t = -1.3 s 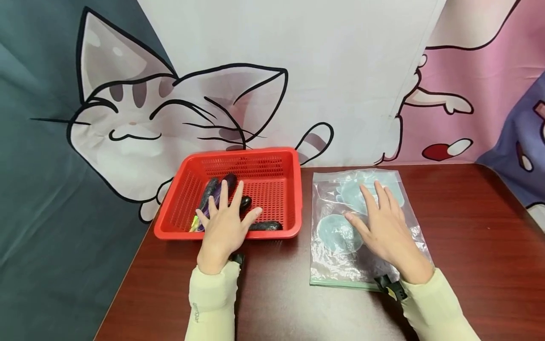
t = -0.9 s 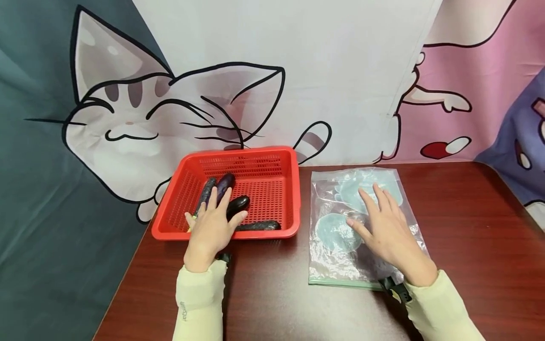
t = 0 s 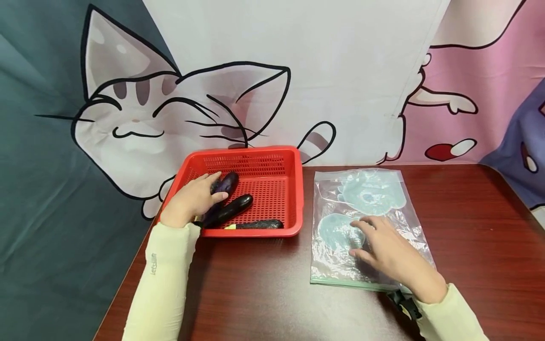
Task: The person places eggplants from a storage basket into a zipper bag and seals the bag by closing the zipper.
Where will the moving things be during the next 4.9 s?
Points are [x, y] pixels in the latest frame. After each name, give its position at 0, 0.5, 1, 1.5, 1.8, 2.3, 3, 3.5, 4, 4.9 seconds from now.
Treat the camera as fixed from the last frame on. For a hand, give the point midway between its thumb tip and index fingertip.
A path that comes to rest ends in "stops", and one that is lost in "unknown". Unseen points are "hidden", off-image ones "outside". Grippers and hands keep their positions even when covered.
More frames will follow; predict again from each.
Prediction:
dark green cucumber: [207, 196] [207, 196] [205, 200] [205, 200] [205, 200] [207, 199] [204, 196] [205, 188] [206, 185] [222, 183]
clear zipper bag with blue print: [366, 225] [366, 225] [366, 225] [367, 226] [368, 226] [368, 224] [368, 217] stops
left hand: [221, 184] [214, 182] [210, 186] [208, 187] [208, 189] [209, 192] [203, 191] [205, 184] [202, 190] [218, 185]
right hand: [351, 239] [349, 262] [355, 283] [358, 287] [359, 285] [358, 279] [354, 254] [357, 254] [357, 251] [355, 248]

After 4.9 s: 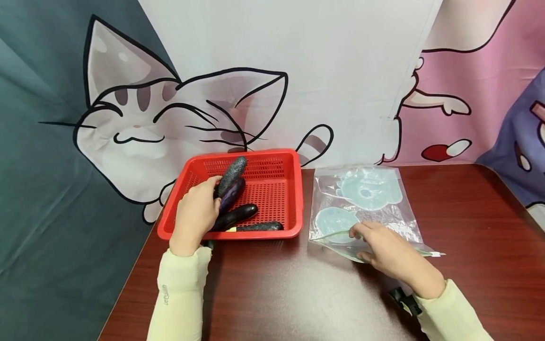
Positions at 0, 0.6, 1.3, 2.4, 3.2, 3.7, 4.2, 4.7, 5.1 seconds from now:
dark green cucumber: [223, 186] [241, 190] [271, 205] [316, 236] [327, 246] [334, 247] [341, 243] [345, 240] [348, 239]
left hand: [218, 188] [235, 193] [263, 207] [304, 238] [319, 250] [327, 252] [327, 249] [331, 250] [336, 251]
right hand: [355, 248] [354, 247] [353, 246] [351, 244] [348, 245] [347, 244] [346, 243] [347, 239] [354, 232]

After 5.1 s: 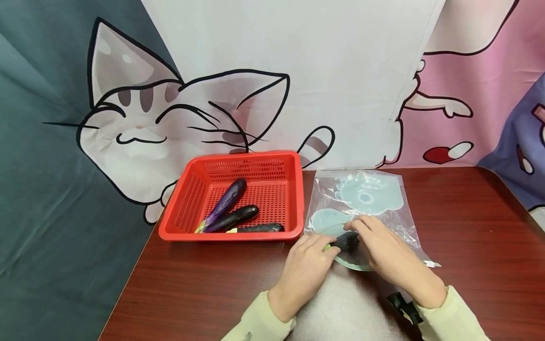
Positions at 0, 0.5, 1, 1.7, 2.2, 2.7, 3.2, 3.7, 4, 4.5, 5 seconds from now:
left hand: [337, 252] [339, 257] [343, 256] [342, 253] [343, 256] [351, 266] [338, 257] [308, 232] [286, 217] [258, 200] [246, 190]

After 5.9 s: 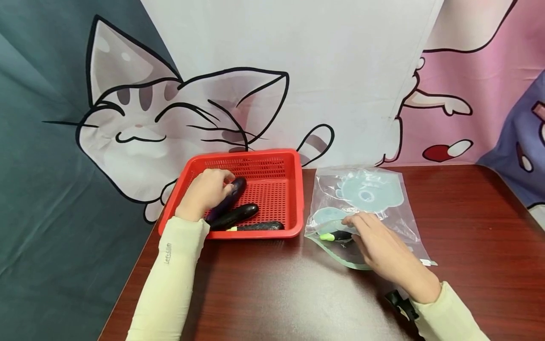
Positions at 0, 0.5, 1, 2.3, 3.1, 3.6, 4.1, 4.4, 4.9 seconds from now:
purple eggplant: [227, 201] [227, 201] [227, 199] [226, 199] [227, 198] [224, 195] [225, 191] [226, 188] [233, 186]
left hand: [232, 182] [230, 184] [229, 192] [223, 197] [223, 196] [220, 193] [221, 189] [222, 186] [228, 182]

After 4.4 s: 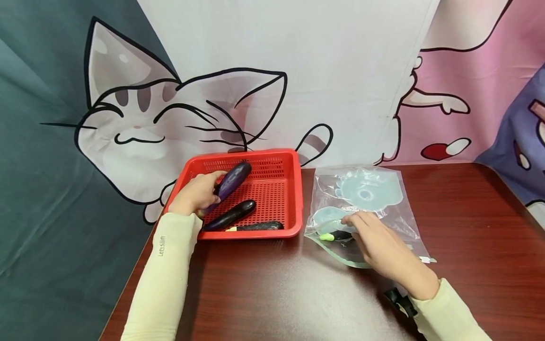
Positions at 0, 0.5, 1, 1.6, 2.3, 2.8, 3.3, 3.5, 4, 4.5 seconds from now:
purple eggplant: [225, 189] [230, 186] [235, 187] [243, 193] [261, 204] [273, 213] [286, 221] [291, 226] [298, 235] [305, 242]
left hand: [221, 186] [227, 183] [230, 186] [239, 193] [255, 205] [267, 214] [278, 224] [283, 228] [291, 238] [295, 244]

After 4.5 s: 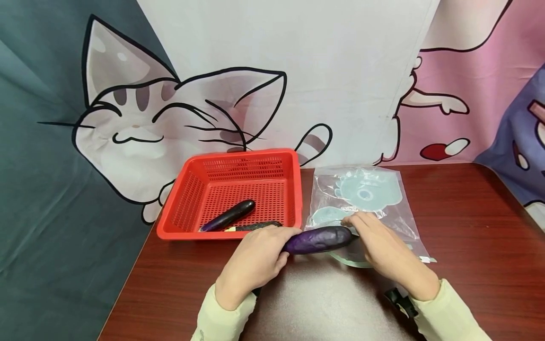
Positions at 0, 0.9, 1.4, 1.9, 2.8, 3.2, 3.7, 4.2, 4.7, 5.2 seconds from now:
purple eggplant: [305, 242] [311, 248] [317, 251] [324, 251] [333, 249] [337, 248] [340, 247] [344, 246] stops
left hand: [295, 244] [301, 251] [309, 253] [318, 256] [330, 257] [328, 255] [334, 255] [344, 253] [348, 255] [350, 257]

